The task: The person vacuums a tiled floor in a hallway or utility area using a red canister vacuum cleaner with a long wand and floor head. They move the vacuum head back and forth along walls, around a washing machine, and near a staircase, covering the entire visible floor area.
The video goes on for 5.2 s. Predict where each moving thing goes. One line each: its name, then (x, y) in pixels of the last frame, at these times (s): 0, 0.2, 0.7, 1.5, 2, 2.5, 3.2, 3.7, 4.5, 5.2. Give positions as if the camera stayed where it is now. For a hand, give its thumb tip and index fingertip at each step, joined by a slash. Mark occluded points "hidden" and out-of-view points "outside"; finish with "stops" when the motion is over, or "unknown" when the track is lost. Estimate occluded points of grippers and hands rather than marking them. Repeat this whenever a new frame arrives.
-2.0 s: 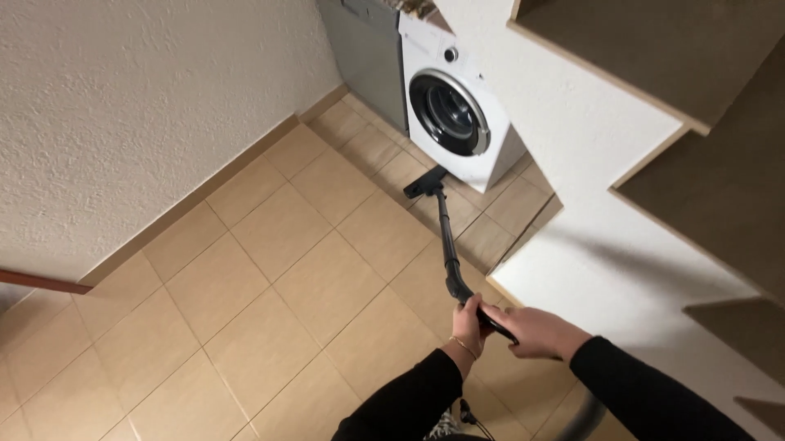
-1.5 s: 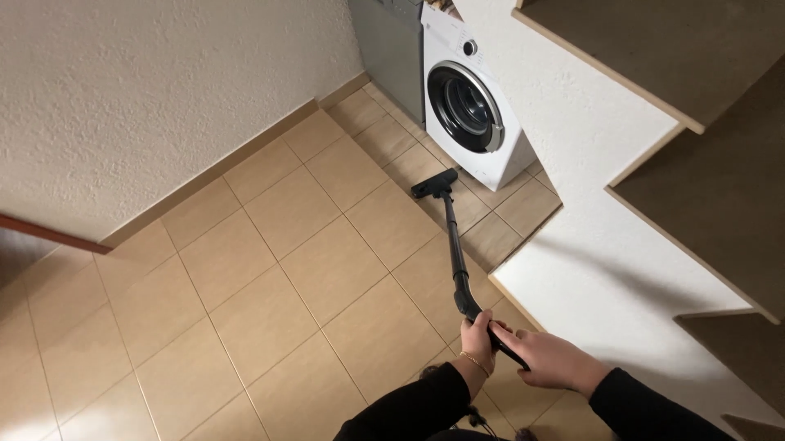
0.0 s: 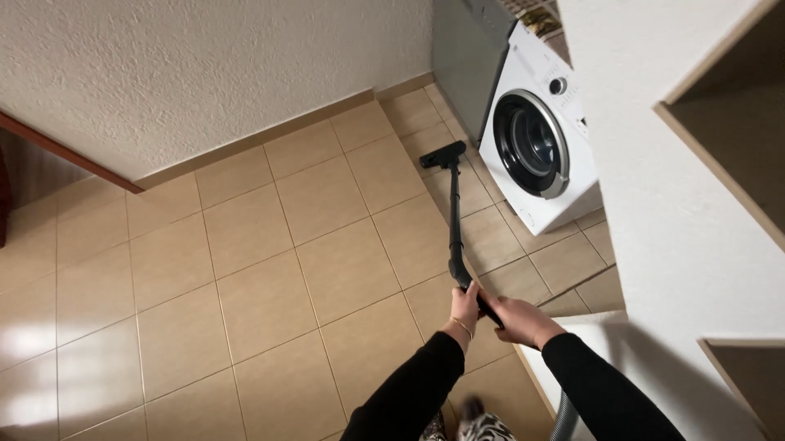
black vacuum wand with floor head: (455, 233) (447, 205) (433, 150) (405, 91) (413, 115) (451, 194) (478, 293) (494, 353) outside outside
left hand: (476, 278)/(471, 289) (467, 252)/(464, 262) (460, 198)/(454, 205) (428, 134)/(424, 142) (440, 145)/(428, 160) (475, 232)/(463, 240) (499, 343)/(493, 346) (514, 409)/(506, 412) outside outside
right hand: (495, 334)/(484, 303) (485, 297)/(469, 256) (466, 217)/(457, 183) (422, 141)/(422, 116) (439, 177)/(438, 157) (491, 281)/(485, 251) (528, 428)/(516, 379) outside outside outside

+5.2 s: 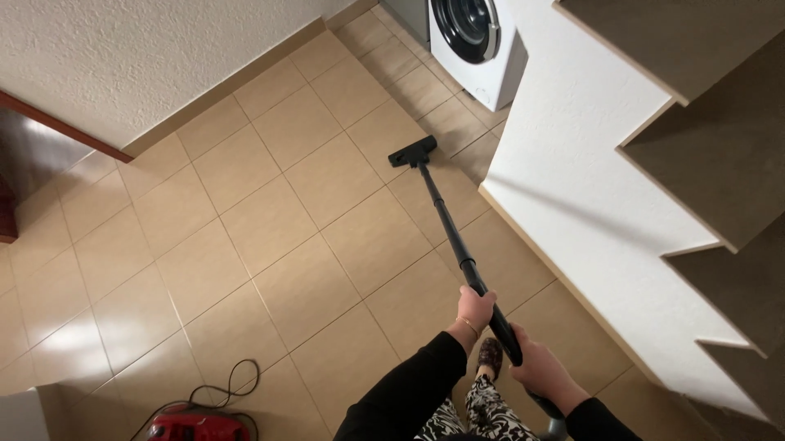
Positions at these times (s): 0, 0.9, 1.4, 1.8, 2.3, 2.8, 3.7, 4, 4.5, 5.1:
black vacuum wand with floor head: (457, 245) (512, 388) outside outside outside outside outside outside outside outside
left hand: (492, 292)/(479, 296) outside outside outside outside outside outside outside outside outside
right hand: (517, 366)/(509, 324) outside outside outside outside outside outside outside outside outside

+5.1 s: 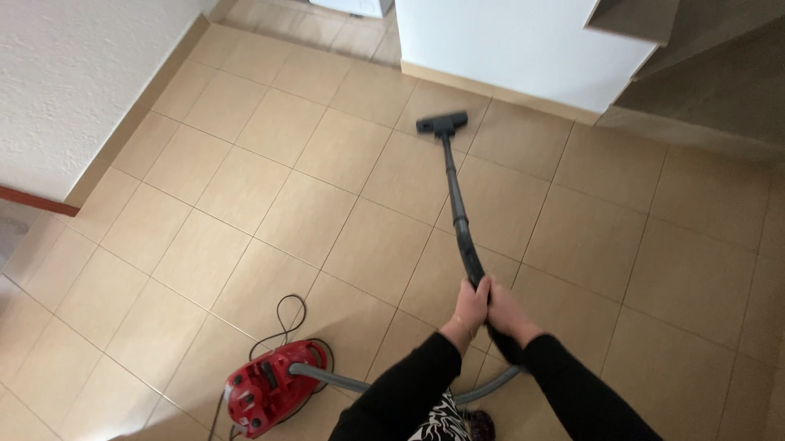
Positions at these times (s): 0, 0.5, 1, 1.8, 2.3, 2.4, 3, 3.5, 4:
black vacuum wand with floor head: (460, 220) (484, 341) (481, 315) (384, 144) (359, 67) (355, 55) (349, 77) (348, 161) (390, 223)
left hand: (486, 275)/(480, 282) (538, 426)/(530, 421) (533, 387)/(533, 390) (426, 187)/(431, 198) (401, 102)/(404, 120) (397, 86)/(399, 104) (390, 111)/(390, 128) (392, 193)/(386, 206) (434, 257)/(431, 264)
right hand: (478, 294)/(478, 287) outside (537, 432)/(539, 414) (420, 203)/(422, 195) (391, 107)/(399, 103) (387, 95)/(395, 88) (379, 117)/(380, 113) (383, 236)/(384, 210) (450, 307)/(438, 276)

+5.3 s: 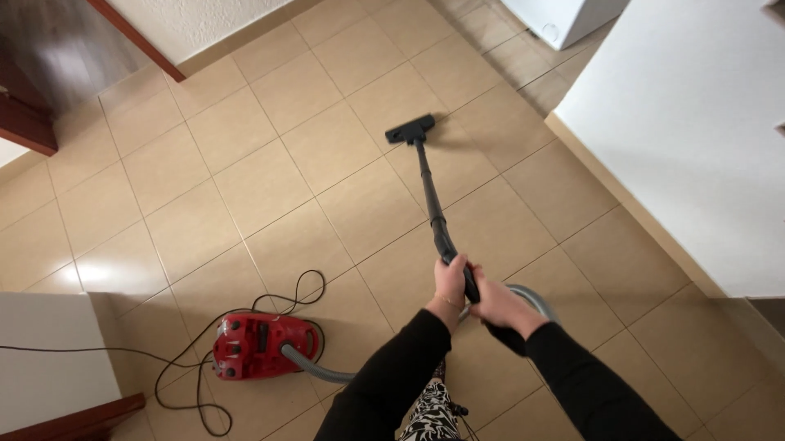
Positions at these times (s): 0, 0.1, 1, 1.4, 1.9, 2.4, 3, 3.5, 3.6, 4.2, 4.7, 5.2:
black vacuum wand with floor head: (437, 217) (431, 199) (437, 321) outside (441, 388) (364, 250) (341, 201) (372, 307) (387, 340) (402, 375) (294, 246) (251, 168)
left hand: (467, 254)/(463, 261) (461, 233)/(461, 242) (467, 371)/(461, 370) outside (487, 433)/(483, 438) (406, 278)/(404, 286) (374, 232)/(367, 237) (414, 344)/(406, 349) (434, 377)/(425, 382) (463, 421)/(450, 419) (341, 279)/(336, 283) (297, 191)/(292, 201)
right hand: (465, 308)/(471, 271) (457, 284)/(464, 249) outside/(469, 394) outside outside (414, 344)/(409, 306) (370, 276)/(371, 258) (421, 418)/(419, 389) outside/(437, 424) outside (348, 328)/(341, 305) (295, 235)/(297, 212)

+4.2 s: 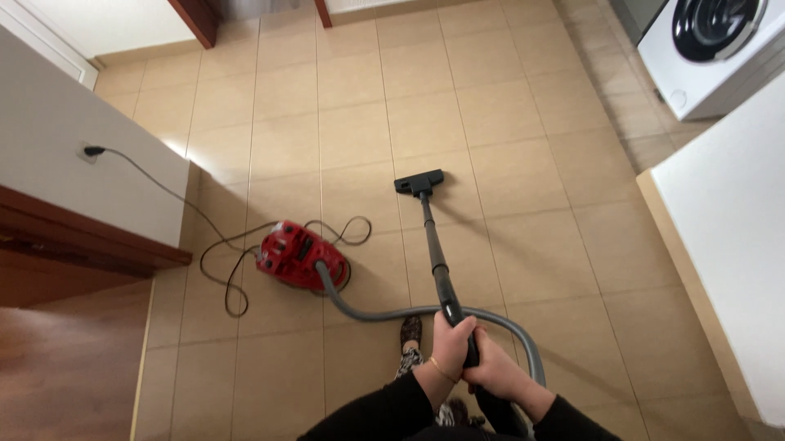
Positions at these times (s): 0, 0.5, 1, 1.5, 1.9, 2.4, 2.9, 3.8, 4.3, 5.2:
black vacuum wand with floor head: (438, 263) (391, 147) (378, 87) (375, 41) (359, 29) (327, 30) (304, 88) (292, 114) (284, 66) (230, 122)
left hand: (471, 320)/(460, 317) (414, 188)/(408, 192) (404, 119)/(395, 126) (401, 69)/(393, 79) (383, 61)/(377, 70) (349, 66)/(342, 74) (320, 129)/(316, 133) (302, 163)/(297, 163) (297, 110)/(293, 112) (231, 173)/(230, 169)
right hand: (460, 374)/(460, 342) (408, 219)/(408, 204) (391, 147)/(397, 134) (389, 83)/(394, 76) (369, 66)/(374, 61) (324, 72)/(331, 66) (294, 144)/(307, 127) (271, 179)/(285, 169) (251, 104)/(267, 102) (183, 173)/(202, 171)

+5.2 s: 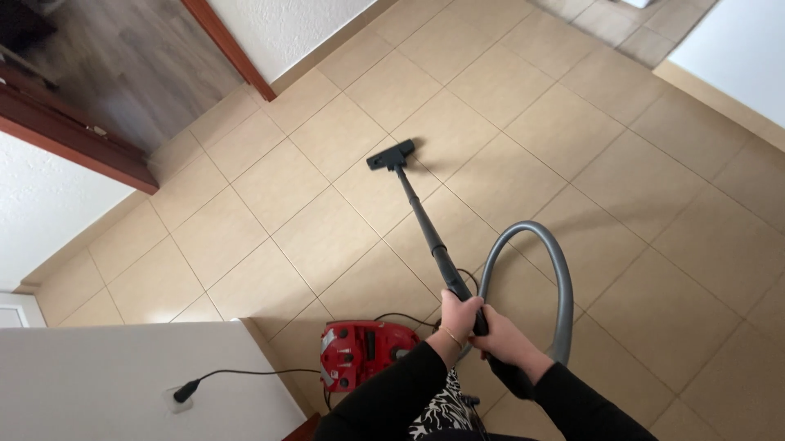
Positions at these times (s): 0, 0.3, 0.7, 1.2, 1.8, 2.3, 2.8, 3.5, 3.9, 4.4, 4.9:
black vacuum wand with floor head: (435, 244) (454, 327) (439, 337) (390, 240) (404, 238) (456, 381) outside (514, 357) (534, 260) (534, 319) outside
left hand: (479, 297)/(462, 295) (506, 404)/(487, 398) (490, 427)/(469, 414) (414, 299)/(403, 293) (430, 298)/(416, 290) outside outside (502, 439)/(488, 409) (523, 315)/(513, 298) (519, 393)/(510, 370) outside
right hand: (468, 339)/(470, 319) outside/(494, 434) outside (392, 332)/(398, 318) (403, 327)/(416, 315) outside outside outside/(474, 438) (488, 326)/(503, 322) (477, 401)/(496, 399) outside

